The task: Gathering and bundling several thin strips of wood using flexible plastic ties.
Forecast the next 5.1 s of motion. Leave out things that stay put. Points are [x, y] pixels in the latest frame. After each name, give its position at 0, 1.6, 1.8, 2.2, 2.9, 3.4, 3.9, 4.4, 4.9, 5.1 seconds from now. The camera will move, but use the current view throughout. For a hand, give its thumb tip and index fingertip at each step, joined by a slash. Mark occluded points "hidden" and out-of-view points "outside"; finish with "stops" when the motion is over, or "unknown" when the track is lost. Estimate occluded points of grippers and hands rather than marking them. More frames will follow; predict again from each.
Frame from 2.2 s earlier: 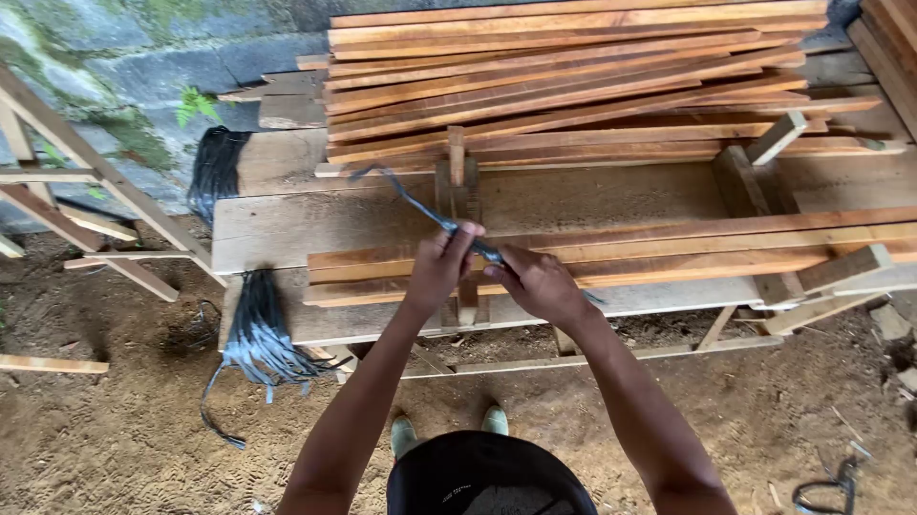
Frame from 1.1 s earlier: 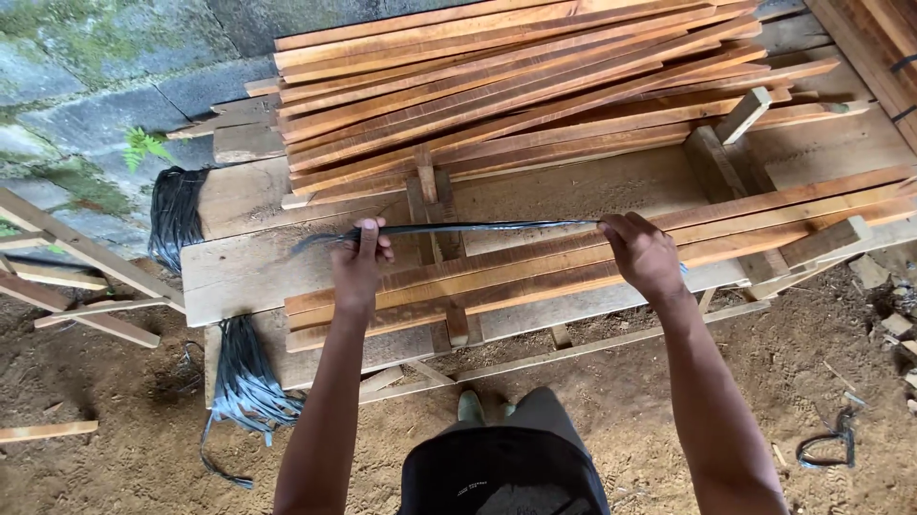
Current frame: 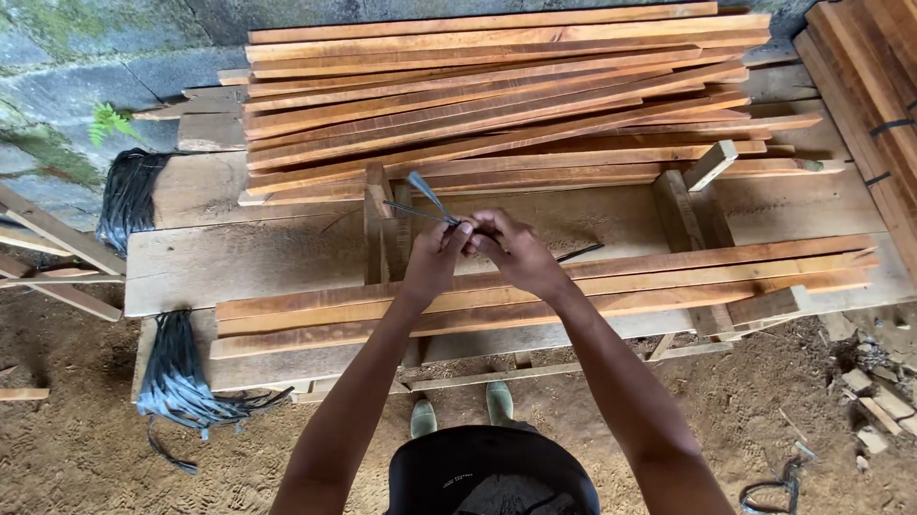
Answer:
black plastic tie: [470, 226] [520, 263] [514, 278] [510, 283] [509, 274] [501, 291] [500, 294] [478, 305] [410, 370] [418, 329]
left hand: [467, 226]/[476, 226] [514, 376]/[514, 372] [515, 361]/[521, 343] [522, 339]/[513, 339] [493, 344]/[490, 335] [470, 367]/[471, 352] [476, 361]/[474, 359] [413, 394]/[423, 399] [392, 417]/[398, 427] [410, 412]/[403, 394]
right hand: [468, 246]/[463, 220] [516, 260]/[515, 262] [504, 279]/[503, 278] [497, 288]/[489, 288] [511, 268]/[503, 265] [506, 292]/[504, 285] [504, 344]/[500, 330] [481, 326]/[478, 318] [418, 322]/[414, 313] [429, 355]/[426, 349]

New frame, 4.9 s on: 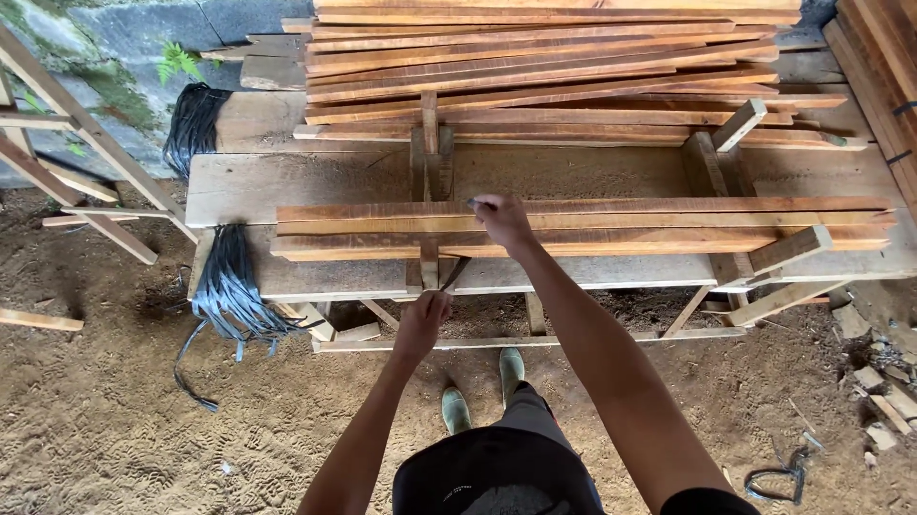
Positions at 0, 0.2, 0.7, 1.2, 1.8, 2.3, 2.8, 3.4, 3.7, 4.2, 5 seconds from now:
black plastic tie: [466, 255] [475, 219] [494, 221] [485, 198] [482, 198] [486, 198] [490, 193] [489, 204] [485, 209] [481, 200] [478, 203]
left hand: [447, 294]/[449, 308] [463, 291]/[455, 282] [497, 234]/[493, 239] [476, 161]/[485, 159] [472, 168]/[485, 155] [481, 165]/[484, 139] [492, 147]/[478, 107] [498, 181]/[479, 181] [495, 183]/[487, 197] [481, 167]/[487, 188] [483, 166]/[478, 170]
right hand: [477, 209]/[473, 205] [484, 240]/[480, 239] [502, 213]/[493, 210] [507, 156]/[498, 149] [502, 160]/[497, 156] [491, 173]/[485, 166] [487, 187]/[488, 185] [491, 166]/[491, 171] [497, 169]/[497, 170] [498, 174]/[501, 173] [494, 168]/[499, 162]

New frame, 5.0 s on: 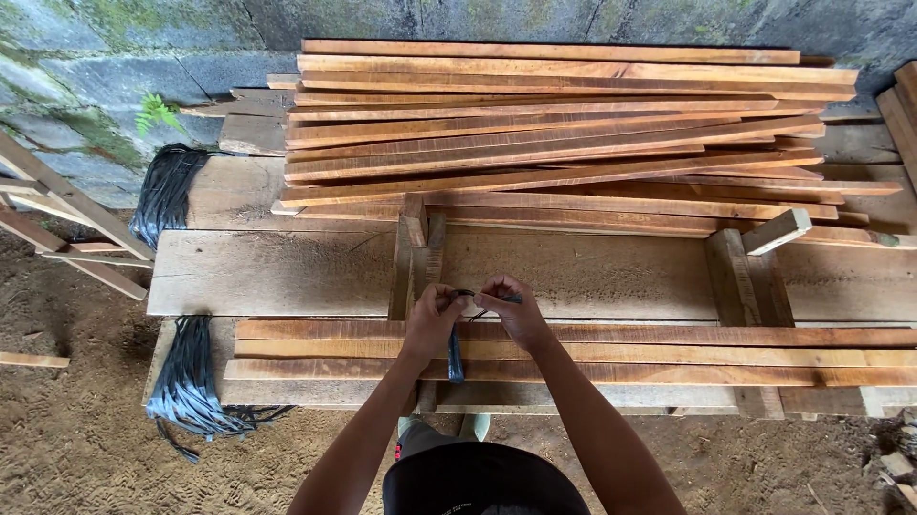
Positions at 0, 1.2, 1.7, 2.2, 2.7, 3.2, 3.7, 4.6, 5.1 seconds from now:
black plastic tie: [454, 338] [472, 334] stops
right hand: [474, 299]/[481, 289] [484, 280]/[486, 275] [491, 277]/[496, 266] [487, 280]/[495, 268] [478, 290]/[482, 272] [480, 276]/[477, 271] [474, 290]/[473, 287] [473, 292]/[475, 291] [476, 283]/[475, 282]

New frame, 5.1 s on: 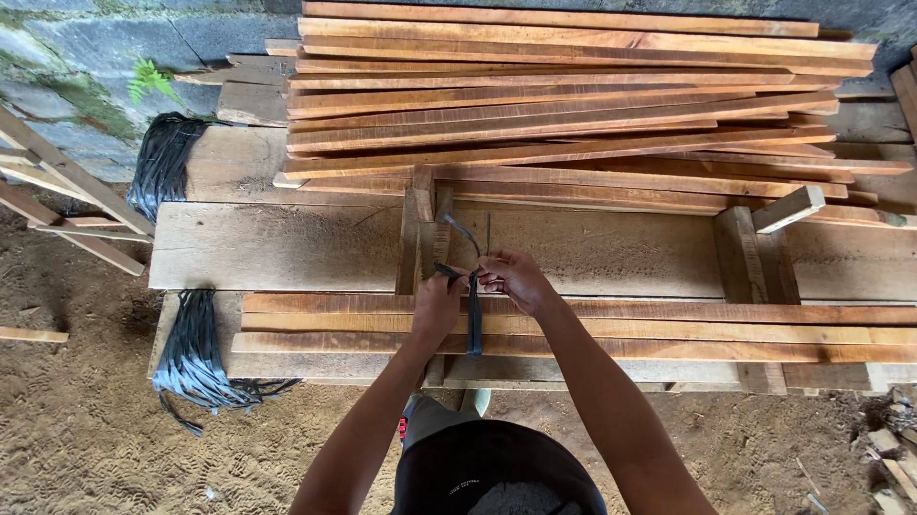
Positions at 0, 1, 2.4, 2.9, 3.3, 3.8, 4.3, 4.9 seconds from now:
black plastic tie: [473, 306] [470, 305] [477, 302] [467, 327] [468, 316] stops
left hand: [458, 277]/[463, 276] [461, 274]/[465, 273] [472, 285]/[485, 292] [449, 300]/[464, 311] [449, 294]/[467, 302] [450, 288]/[459, 305] [459, 309]/[463, 324] [462, 309]/[472, 326]
right hand: [481, 260]/[480, 259] [481, 272]/[477, 263] [473, 272]/[488, 277] [501, 269]/[501, 276] [491, 244]/[473, 251] [482, 241]/[479, 251] [474, 238]/[474, 250] [460, 244]/[467, 255]

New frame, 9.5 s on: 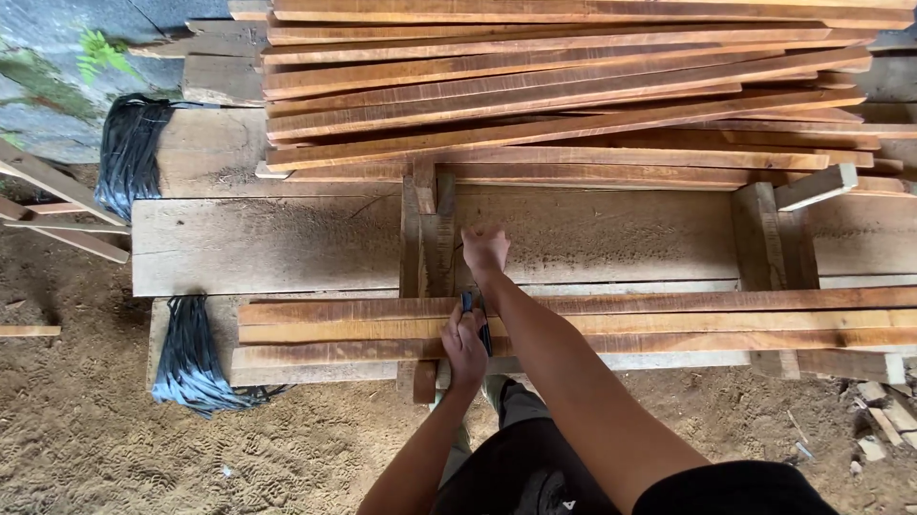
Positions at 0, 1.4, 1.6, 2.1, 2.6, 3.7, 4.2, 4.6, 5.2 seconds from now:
left hand: [466, 310]/[487, 314] [452, 249]/[459, 271] [450, 250]/[461, 272] [453, 256]/[465, 274] [470, 276]/[468, 279] [484, 289]/[480, 279] [480, 295]/[479, 287] [484, 290]/[479, 285] [479, 286]/[466, 283]
right hand: [466, 235]/[469, 251] [505, 315]/[500, 312] [506, 328]/[485, 303] [502, 326]/[480, 300] [500, 327]/[479, 294] [487, 277]/[470, 248] [463, 255]/[451, 237] [489, 300]/[495, 293] [490, 305]/[485, 302]

